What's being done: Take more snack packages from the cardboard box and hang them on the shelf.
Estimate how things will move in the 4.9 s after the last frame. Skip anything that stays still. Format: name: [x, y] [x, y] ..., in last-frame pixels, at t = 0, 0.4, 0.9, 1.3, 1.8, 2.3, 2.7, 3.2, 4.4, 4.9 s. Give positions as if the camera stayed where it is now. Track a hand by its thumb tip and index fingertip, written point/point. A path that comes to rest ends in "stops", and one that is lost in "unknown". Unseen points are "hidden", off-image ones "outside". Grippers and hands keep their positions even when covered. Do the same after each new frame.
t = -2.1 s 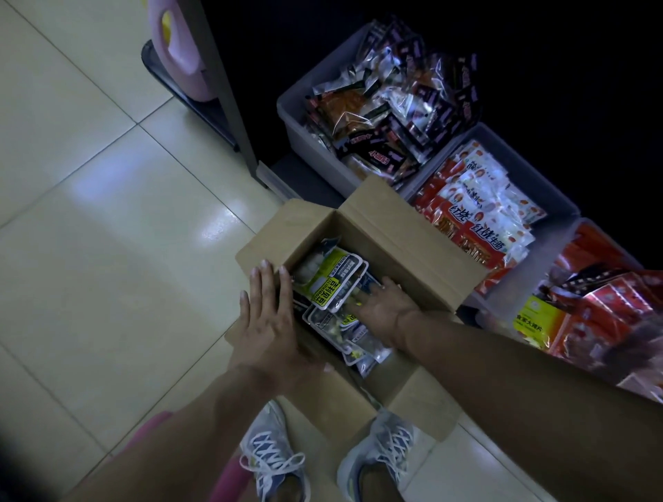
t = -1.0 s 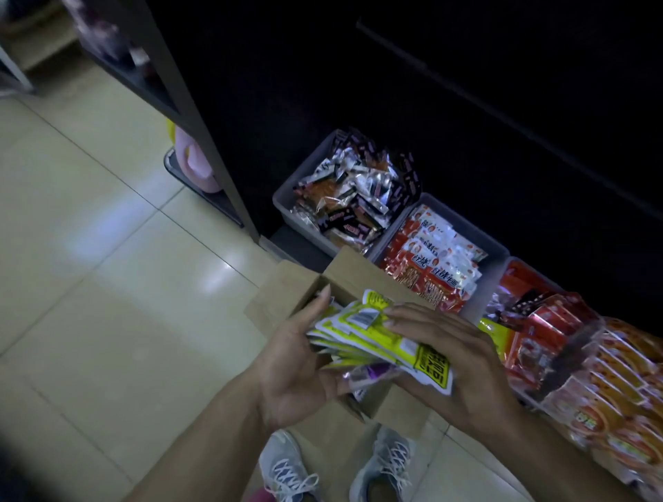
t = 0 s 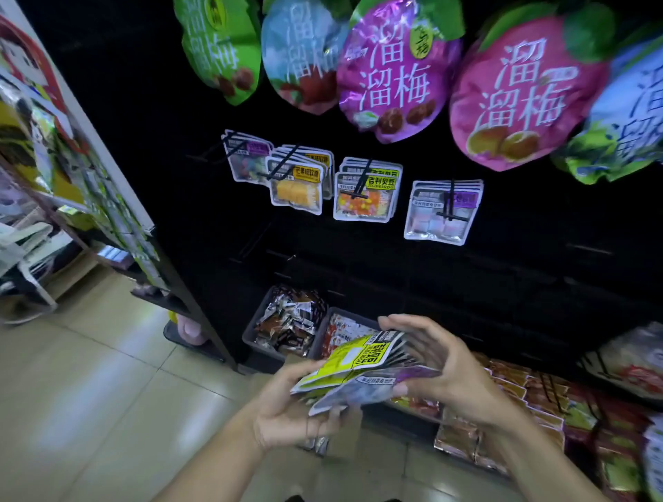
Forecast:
stack of yellow-label jelly bean packs: [352, 367] [442, 374] [461, 403] [426, 375] [368, 319] [363, 310] [348, 287] [353, 278] [385, 302] [475, 331]
purple-label candy pack: [371, 391] [448, 386] [464, 357] [430, 341] [407, 301] [428, 279] [442, 249] [441, 248] [431, 219] [431, 219]
yellow-label jelly bean pack: hidden hidden hidden hidden hidden [360, 290] [352, 262] [361, 250] [438, 271] [618, 269]
right hand: [390, 394]/[388, 324] [481, 413]/[452, 339] [488, 372]/[470, 349] [438, 343]/[429, 335] [406, 298]/[411, 290] [426, 275]/[430, 271] [452, 236]/[452, 232] [455, 231]/[455, 225] [434, 306]/[435, 297] [597, 277]/[584, 267]

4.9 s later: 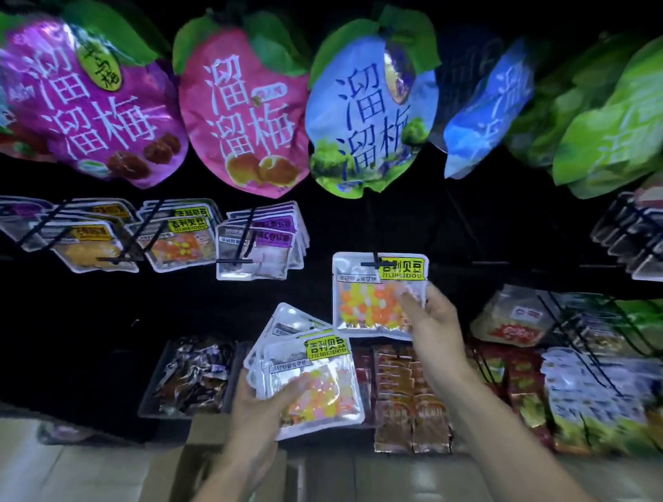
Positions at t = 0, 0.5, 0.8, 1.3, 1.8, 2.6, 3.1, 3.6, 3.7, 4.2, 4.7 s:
stack of yellow-label jelly bean packs: [307, 375] [324, 388] [296, 362] [301, 335] [312, 322] [296, 334] [289, 341] [290, 339] [293, 337] [314, 321] [298, 328]
yellow-label jelly bean pack: [379, 295] [401, 290] [388, 276] [359, 232] [348, 206] stops
yellow-label jelly bean pack: [311, 383] [374, 385] [333, 345] [288, 313] [297, 305] [357, 273] [356, 273] [361, 234] [361, 233] [347, 214] [347, 214]
yellow-label jelly bean pack: hidden hidden hidden hidden hidden [297, 335] [291, 345] [294, 341] [297, 339] [321, 330] [359, 302]
left hand: [317, 381]/[275, 345] [337, 386]/[274, 369] [312, 365]/[268, 343] [309, 342]/[277, 306] [329, 340]/[303, 304] [301, 333]/[269, 313] [293, 341]/[266, 322] [292, 344]/[268, 322] [296, 342]/[272, 318] [325, 336]/[299, 308] [292, 324]/[280, 309]
right hand: [398, 288]/[387, 280] [393, 279]/[385, 275] [387, 275]/[381, 270] [374, 231]/[369, 237] [336, 321]/[355, 314] [385, 278]/[385, 265] [377, 276]/[379, 262] [373, 235]/[372, 240] [372, 236]/[374, 241] [333, 331]/[356, 316] [378, 307]/[383, 296]

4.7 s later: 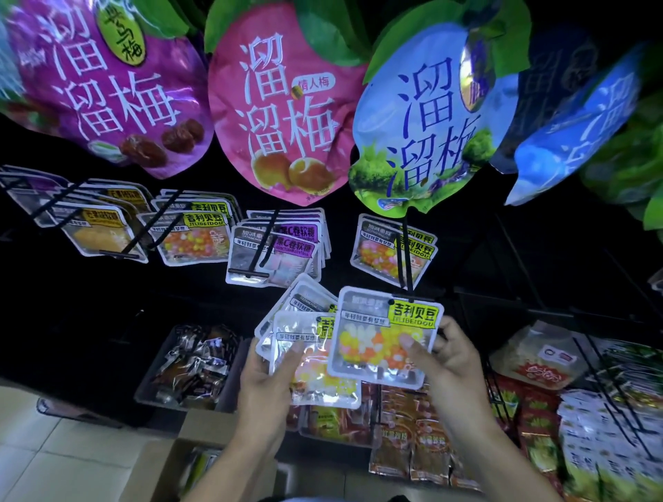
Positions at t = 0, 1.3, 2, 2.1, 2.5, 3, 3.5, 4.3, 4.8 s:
stack of yellow-label jelly bean packs: [309, 350] [300, 354] [306, 353] [311, 348] [302, 340] [318, 350] [304, 356] [284, 347] [288, 342]
yellow-label jelly bean pack: [384, 337] [395, 311] [392, 254] stops
yellow-label jelly bean pack: [314, 360] [303, 361] [310, 367] [319, 370] [370, 361] [414, 324] [396, 322] [392, 316] [393, 289]
yellow-label jelly bean pack: hidden hidden hidden hidden [304, 344] [322, 354] [307, 359] [287, 350] [290, 345]
left hand: [303, 344]/[292, 325] [290, 347]/[279, 327] [295, 354]/[285, 335] [305, 357]/[293, 338] [292, 346]/[293, 333] [298, 354]/[297, 337] [281, 359]/[278, 345] [255, 355]/[257, 342] [259, 349]/[260, 336]
right hand: [402, 341]/[409, 328] [417, 308]/[423, 297] [374, 324]/[372, 336] [342, 356]/[352, 358] [381, 350]/[389, 337] [426, 312]/[430, 299] [407, 309]/[410, 298] [404, 305]/[409, 293] [407, 286]/[410, 272]

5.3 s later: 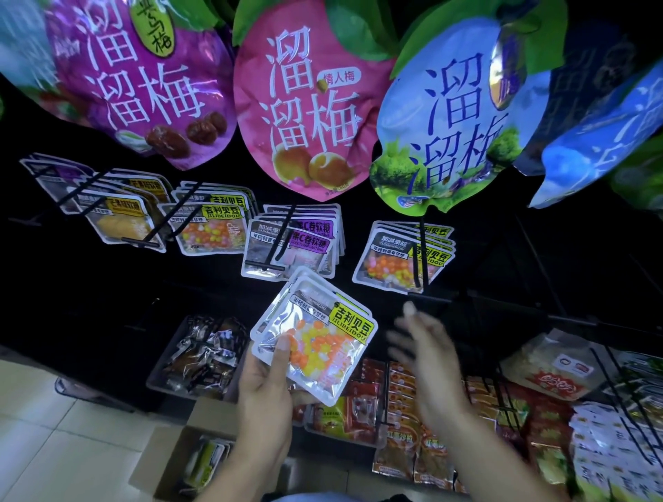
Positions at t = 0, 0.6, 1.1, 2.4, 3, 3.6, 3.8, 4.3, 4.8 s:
stack of yellow-label jelly bean packs: [313, 336] [316, 337] [315, 338] [331, 338] [410, 321] [406, 297] [403, 279] [409, 273] [403, 269]
yellow-label jelly bean pack: [316, 340] [395, 340] [410, 319] [408, 274] [401, 265] hidden hidden hidden hidden
left hand: [286, 339]/[287, 326] [301, 338]/[292, 322] [296, 336]/[291, 323] [307, 341]/[308, 325] [382, 322]/[392, 306] [378, 300]/[366, 279] [393, 280]/[360, 237] [397, 260]/[376, 230] [346, 383]/[318, 368]
right hand: [404, 312]/[402, 313] [404, 335]/[410, 326] [423, 303]/[423, 299] [437, 267]/[451, 265] [440, 307]/[438, 307] [431, 282]/[430, 289] [427, 266]/[435, 274] [430, 263]/[431, 243] [376, 367]/[376, 352]

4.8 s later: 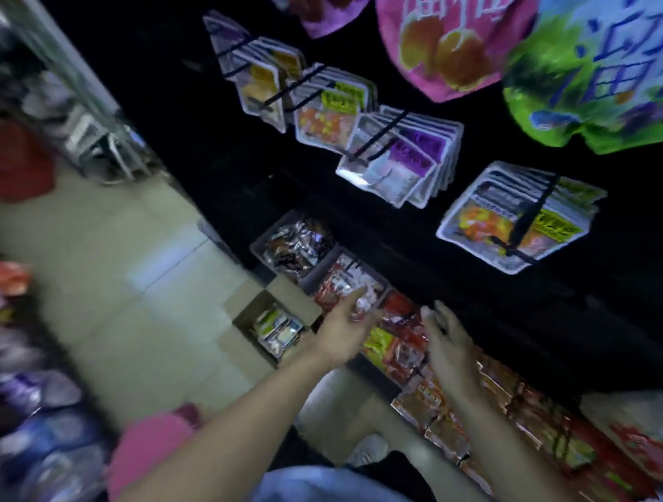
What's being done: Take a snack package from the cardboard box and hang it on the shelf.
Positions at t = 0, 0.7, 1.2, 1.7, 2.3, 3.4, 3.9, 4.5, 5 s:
blue-label white candy pack: hidden hidden [270, 320] [267, 326] [257, 297] [226, 256] [351, 374] outside outside
orange-backed candy pack: hidden hidden hidden hidden hidden hidden hidden outside [348, 386]
stack of assorted candy packs: hidden [265, 334] [265, 334] [264, 336] [231, 306] [58, 270] [135, 465] outside [258, 403]
left hand: [386, 308]/[369, 287] [230, 348]/[226, 333] [267, 351]/[249, 324] [268, 355]/[249, 320] [243, 314]/[240, 310] [125, 303]/[150, 271] [224, 444]/[237, 381] [264, 405]/[320, 423] [311, 380]/[332, 359]
right hand: [423, 310]/[431, 300] [256, 347]/[256, 346] [258, 314]/[286, 321] [257, 327]/[282, 324] [252, 306]/[260, 299] [216, 264]/[228, 252] [333, 392]/[355, 344] outside outside

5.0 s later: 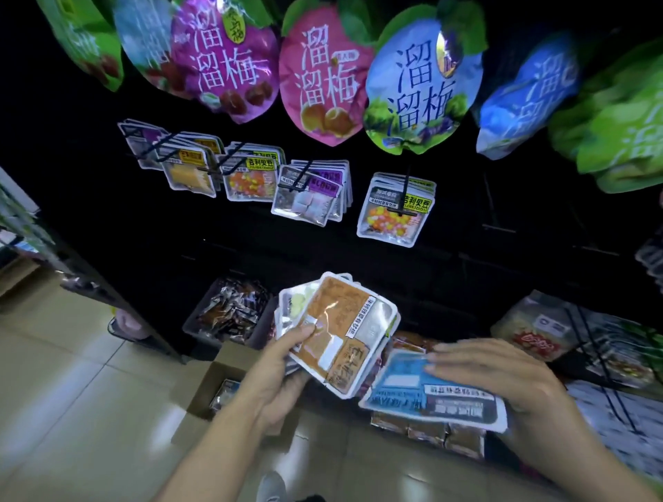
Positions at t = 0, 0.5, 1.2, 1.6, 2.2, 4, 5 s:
blue-label white candy pack: [433, 390] [388, 324] [322, 308] [315, 306] [499, 274] [478, 203] [478, 203]
orange-backed candy pack: [344, 333] [334, 331] [277, 303] [267, 302] [418, 328] [412, 293] [428, 322]
stack of assorted candy packs: [306, 316] [309, 297] [220, 278] [214, 280] [417, 308] [402, 259] [403, 258]
left hand: [319, 335]/[325, 326] [336, 333]/[330, 314] [282, 315]/[266, 299] [281, 323]/[273, 301] [420, 344]/[395, 326] [417, 305]/[382, 287] [406, 299]/[391, 304]
right hand: [443, 389]/[424, 362] [397, 327]/[399, 315] [319, 301]/[331, 289] [307, 301]/[320, 292] [514, 260]/[510, 253] [462, 262]/[465, 264] [454, 328]/[442, 325]

